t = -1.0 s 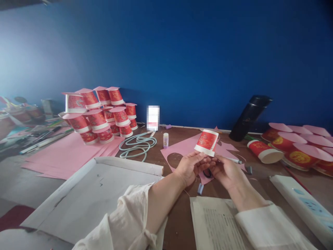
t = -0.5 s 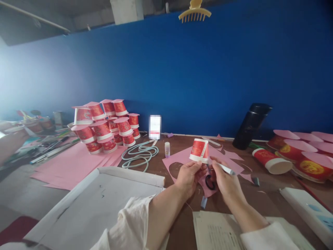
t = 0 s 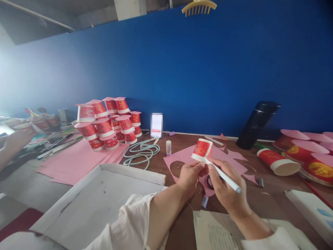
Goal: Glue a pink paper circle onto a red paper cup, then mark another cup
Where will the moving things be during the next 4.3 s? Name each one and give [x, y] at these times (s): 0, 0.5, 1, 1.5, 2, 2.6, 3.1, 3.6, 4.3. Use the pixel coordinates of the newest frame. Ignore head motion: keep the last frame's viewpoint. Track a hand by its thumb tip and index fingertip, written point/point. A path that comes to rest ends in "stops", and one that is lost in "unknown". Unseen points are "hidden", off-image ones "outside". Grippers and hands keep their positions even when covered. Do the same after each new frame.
white marker pen: [224, 176] [226, 175] [223, 174] [224, 173] [223, 174] [223, 174] [223, 173] [229, 172] [225, 172]
left hand: [208, 162]/[208, 165] [210, 163]/[208, 169] [211, 163]/[210, 167] [210, 164]/[209, 169] [211, 166]/[209, 171] [211, 166]/[210, 170] [211, 166]/[212, 171] [208, 162]/[208, 166] [210, 163]/[209, 166]

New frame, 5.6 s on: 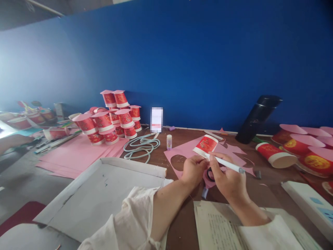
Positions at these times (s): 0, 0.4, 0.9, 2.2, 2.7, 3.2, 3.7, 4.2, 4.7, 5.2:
white marker pen: [226, 163] [224, 164] [225, 164] [227, 164] [228, 162] [227, 161] [229, 162] [233, 161] stops
left hand: [211, 160]/[211, 166] [207, 162]/[211, 167] [205, 162]/[207, 170] [206, 162]/[207, 170] [206, 163]/[208, 170] [206, 164]/[207, 171] [207, 163]/[206, 172] [209, 162]/[209, 167] [211, 157]/[210, 159] [211, 156]/[210, 159]

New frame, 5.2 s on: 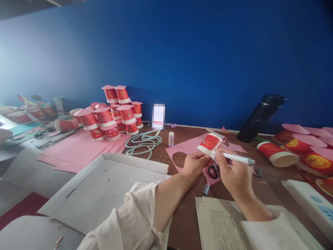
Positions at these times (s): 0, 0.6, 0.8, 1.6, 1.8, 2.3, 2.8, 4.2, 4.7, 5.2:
left hand: [214, 154]/[212, 157] [215, 155]/[213, 158] [215, 156]/[213, 159] [213, 153]/[212, 157] [213, 154]/[212, 157] [213, 154]/[212, 157] [213, 153]/[212, 157] [210, 152]/[210, 156] [206, 152]/[207, 154] [208, 150]/[208, 155]

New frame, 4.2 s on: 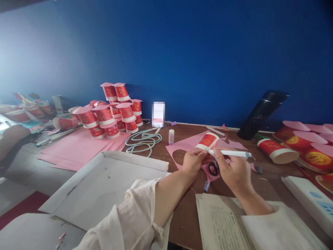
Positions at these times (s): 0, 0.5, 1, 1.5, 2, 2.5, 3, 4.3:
white marker pen: [231, 153] [235, 154] [233, 152] [233, 151] [233, 152] [235, 150] [239, 152] [235, 151]

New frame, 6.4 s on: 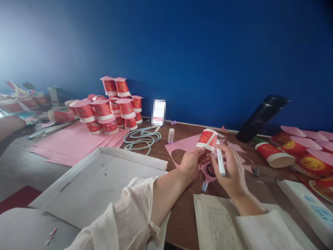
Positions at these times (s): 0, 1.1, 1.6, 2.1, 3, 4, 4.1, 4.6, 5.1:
white marker pen: [221, 162] [230, 160] [228, 161] [231, 160] [232, 160] [235, 158] stops
left hand: [206, 147]/[208, 148] [201, 146]/[204, 146] [210, 148]/[210, 149] [211, 148]/[211, 151] [209, 148]/[210, 152] [212, 150]/[213, 156] [212, 150]/[213, 156] [212, 151]/[212, 157] [211, 155]/[213, 159]
right hand: [212, 155]/[215, 146] [218, 153]/[215, 148] [214, 154]/[211, 151] [216, 153]/[213, 150] [218, 152]/[215, 150] stops

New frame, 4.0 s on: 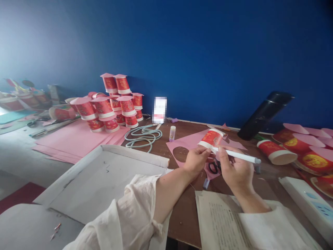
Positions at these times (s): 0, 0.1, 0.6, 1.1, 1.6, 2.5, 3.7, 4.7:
left hand: [214, 147]/[215, 153] [214, 147]/[214, 153] [214, 149]/[214, 154] [212, 152]/[215, 157] [212, 154]/[214, 160] [213, 155]/[212, 164] [212, 152]/[214, 156] [210, 149]/[212, 153]

